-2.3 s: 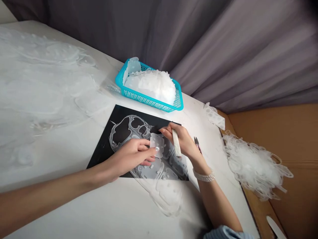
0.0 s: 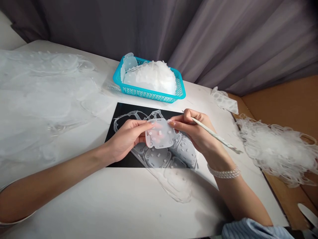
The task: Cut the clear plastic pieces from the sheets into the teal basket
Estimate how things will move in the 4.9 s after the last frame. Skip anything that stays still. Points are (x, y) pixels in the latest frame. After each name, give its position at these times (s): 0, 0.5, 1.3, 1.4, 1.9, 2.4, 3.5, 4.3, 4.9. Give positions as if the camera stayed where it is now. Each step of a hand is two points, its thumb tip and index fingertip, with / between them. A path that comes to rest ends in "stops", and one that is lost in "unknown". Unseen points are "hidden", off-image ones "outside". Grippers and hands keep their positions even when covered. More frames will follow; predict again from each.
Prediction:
white-handled craft knife: (213, 133) (216, 125) (203, 126) (202, 128) (217, 106) (205, 88) (193, 159) (181, 174) (257, 137)
clear molded plastic sheet: (157, 156) (157, 156) (157, 156) (157, 156) (157, 156) (156, 151) (149, 144) (149, 142) (158, 149)
clear studded plastic piece: (160, 133) (163, 124) (155, 124) (155, 126) (182, 88) hidden hidden hidden hidden
clear studded plastic piece: hidden hidden hidden hidden hidden hidden (169, 133) (169, 133) (217, 127)
left hand: (157, 123)/(164, 128) (146, 112)/(161, 131) (152, 122)/(158, 118) (152, 122)/(159, 118) (145, 118)/(150, 113) (138, 119)/(141, 112) (159, 159)/(165, 146) (157, 160)/(161, 146) (159, 160)/(166, 144)
right hand: (172, 123)/(193, 125) (176, 117)/(196, 121) (170, 121)/(185, 124) (168, 124)/(184, 124) (191, 86)/(206, 95) (199, 79)/(196, 88) (173, 147)/(166, 146) (169, 153)/(160, 147) (232, 123)/(231, 122)

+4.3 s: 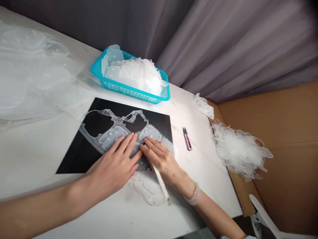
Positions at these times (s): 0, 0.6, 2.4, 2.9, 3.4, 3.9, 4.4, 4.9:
white-handled craft knife: (158, 176) (226, 140) (174, 187) (201, 144) (201, 183) (201, 172) (205, 177) (194, 182)
clear molded plastic sheet: (129, 143) (137, 151) (123, 133) stops
clear studded plastic piece: (150, 134) (195, 130) (140, 164) (142, 161) (140, 159) (144, 158) (155, 144) (143, 146)
right hand: (148, 155)/(139, 149) (208, 127)/(207, 126) (157, 152)/(169, 163) (178, 126)/(191, 137) (158, 153)/(183, 163) (161, 149)/(183, 157) (169, 147)/(190, 161) (166, 152)/(183, 168)

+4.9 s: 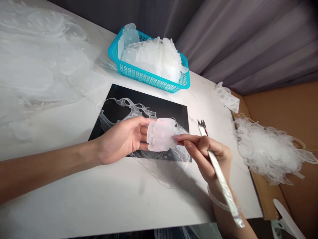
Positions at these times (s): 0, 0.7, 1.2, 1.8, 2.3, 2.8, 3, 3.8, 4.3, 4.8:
white-handled craft knife: (221, 178) (219, 164) (209, 68) (256, 110) (207, 151) (198, 158) (199, 159) (187, 175) (180, 179) (198, 166)
clear molded plastic sheet: (139, 117) (139, 117) (139, 117) (149, 137) (145, 135) (141, 127) (140, 128) (139, 128) (139, 126) (139, 124)
clear studded plastic piece: (162, 135) (163, 136) (202, 53) hidden hidden hidden hidden hidden hidden hidden
left hand: (154, 119)/(169, 123) (154, 112)/(171, 124) (146, 108)/(155, 113) (154, 140)/(164, 133) (138, 127)/(155, 116) (151, 160)/(161, 145) (153, 161)/(162, 144) (150, 161)/(160, 144) (155, 159)/(157, 141) (155, 159)/(160, 140)
right hand: (186, 143)/(207, 161) (179, 140)/(196, 150) (205, 48)/(203, 65) (241, 94)/(215, 99) (186, 140)/(177, 136) (176, 145)/(167, 142) (174, 145)/(166, 142) (171, 152)/(162, 147) (163, 147)/(157, 141) (172, 139)/(161, 134)

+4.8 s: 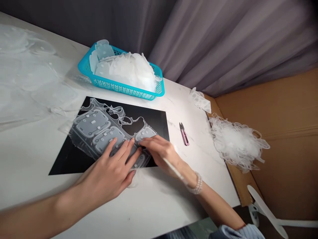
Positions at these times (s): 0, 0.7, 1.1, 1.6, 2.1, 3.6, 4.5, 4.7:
white-handled craft knife: (173, 169) (216, 164) (204, 146) (156, 130) (154, 128) (177, 127) (165, 116) (163, 98)
clear molded plastic sheet: (116, 135) (117, 149) stops
clear studded plastic piece: (147, 135) (158, 136) (134, 155) (129, 151) (126, 149) (137, 129) (131, 130) (135, 116)
right hand: (149, 145)/(138, 142) (180, 144)/(171, 139) (171, 132)/(156, 142) (136, 146)/(142, 152) (143, 136)/(145, 142) (143, 136)/(143, 136) (146, 126)/(142, 128) (144, 104)/(148, 111)

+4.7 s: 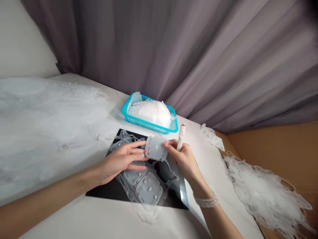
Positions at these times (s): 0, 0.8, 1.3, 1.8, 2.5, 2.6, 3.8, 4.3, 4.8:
white-handled craft knife: (181, 137) (183, 152) (186, 144) (196, 173) (188, 199) (187, 203) (178, 218) (226, 156) (224, 168)
clear molded plastic sheet: (142, 177) (143, 170) (147, 157) (147, 156) (146, 155) (146, 155) (144, 154) (147, 154) (144, 149)
clear studded plastic piece: (150, 190) (150, 190) (150, 190) (150, 190) (150, 190) (150, 190) (163, 166) (195, 151) (191, 165)
left hand: (147, 152)/(150, 141) (134, 143)/(139, 135) (138, 127)/(139, 129) (151, 195)/(156, 178) (154, 199)/(155, 181) (154, 199)/(156, 180) (156, 200)/(154, 182) (155, 200)/(159, 179) (163, 197)/(159, 187)
right hand: (167, 141)/(167, 146) (178, 154)/(179, 157) (183, 150)/(184, 150) (186, 164)/(170, 171) (163, 184)/(157, 180) (165, 187)/(159, 184) (162, 189)/(155, 180) (209, 148)/(206, 148) (211, 158)/(206, 156)

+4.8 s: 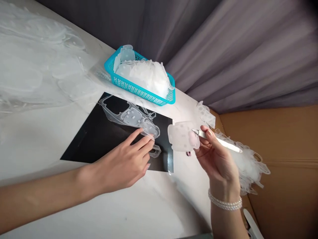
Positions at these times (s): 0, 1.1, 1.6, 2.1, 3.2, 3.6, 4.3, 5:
white-handled craft knife: (218, 141) (244, 162) (217, 140) (240, 101) (198, 127) (173, 148) (171, 154) (173, 153)
clear molded plastic sheet: (133, 119) (133, 120) (133, 120) (133, 120) (142, 129) (140, 125) stops
clear studded plastic piece: (183, 136) (161, 137) (159, 133) (185, 94) hidden hidden hidden hidden
left hand: (150, 163)/(146, 155) (156, 123)/(163, 138) (157, 126)/(161, 133) unknown
right hand: (206, 131)/(201, 128) (187, 154)/(180, 149) (198, 136)/(185, 132) (212, 91)/(204, 93) (176, 121)/(171, 121) (151, 140)/(152, 140) (147, 144)/(148, 148) (148, 143)/(149, 147)

